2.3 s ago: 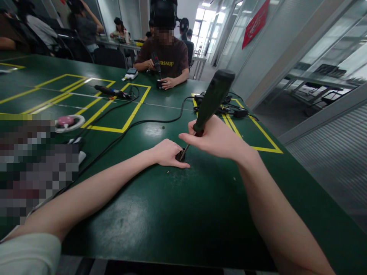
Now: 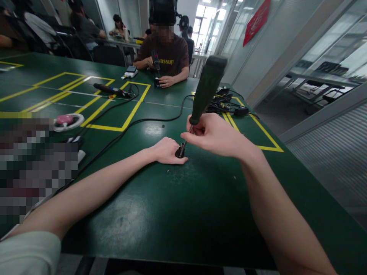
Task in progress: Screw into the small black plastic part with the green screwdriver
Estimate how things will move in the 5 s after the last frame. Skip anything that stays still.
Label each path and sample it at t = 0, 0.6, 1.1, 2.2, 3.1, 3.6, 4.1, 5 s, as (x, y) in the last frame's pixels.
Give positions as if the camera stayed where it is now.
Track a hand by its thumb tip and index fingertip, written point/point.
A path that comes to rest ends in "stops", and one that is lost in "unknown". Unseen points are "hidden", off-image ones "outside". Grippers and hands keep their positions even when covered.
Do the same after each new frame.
right hand: (184, 136)/(194, 138) (185, 137)/(194, 139) (182, 136)/(195, 141) (180, 132)/(197, 141) (184, 137)/(196, 142) (179, 137)/(191, 145) stops

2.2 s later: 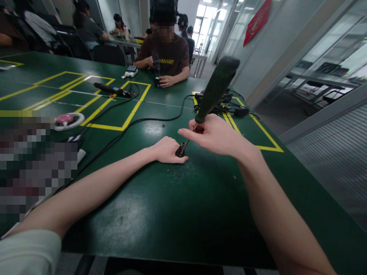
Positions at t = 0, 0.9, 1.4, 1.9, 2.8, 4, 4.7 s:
green screwdriver: (208, 102) (206, 105) (200, 104) (199, 103) (201, 103) stops
right hand: (180, 132)/(198, 141) (184, 137)/(197, 142) (179, 137)/(192, 145) stops

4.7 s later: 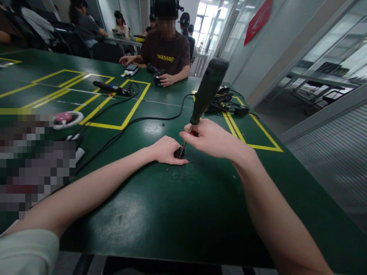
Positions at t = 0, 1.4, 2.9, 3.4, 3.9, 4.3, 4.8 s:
right hand: (182, 134)/(193, 144) (180, 106)/(204, 128) (190, 118)/(200, 128) (180, 116)/(201, 130) (188, 117)/(198, 126) (188, 118)/(197, 127) (187, 118)/(202, 126)

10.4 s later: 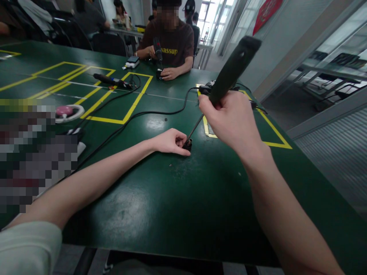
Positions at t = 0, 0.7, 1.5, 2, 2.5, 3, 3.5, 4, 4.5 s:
green screwdriver: (221, 87) (225, 87) (220, 88) (220, 89) (219, 89) (213, 90) (213, 92) (212, 92) (210, 97)
left hand: (192, 156)/(181, 151) (184, 152)/(188, 147) (183, 156)/(193, 153) (186, 161)/(183, 147) (182, 161)/(190, 153) (182, 161)/(188, 152) (183, 161)/(197, 149) (183, 161)/(195, 152) (186, 161)/(197, 148)
right hand: (199, 97)/(207, 112) (205, 95)/(213, 110) (201, 99)/(213, 113) (201, 100)/(214, 113) (199, 100)/(208, 114) (196, 101)/(204, 115) (195, 103)/(204, 117) (194, 104)/(203, 118) (192, 107)/(205, 120)

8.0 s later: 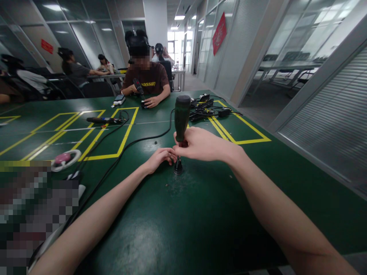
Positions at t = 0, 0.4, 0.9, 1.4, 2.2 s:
green screwdriver: (181, 128) (180, 128) (178, 126) (179, 125) (176, 122)
right hand: (174, 150)/(183, 151) (170, 146)/(178, 145) (162, 134)/(182, 144) (169, 136)/(178, 146) (168, 134)/(175, 141)

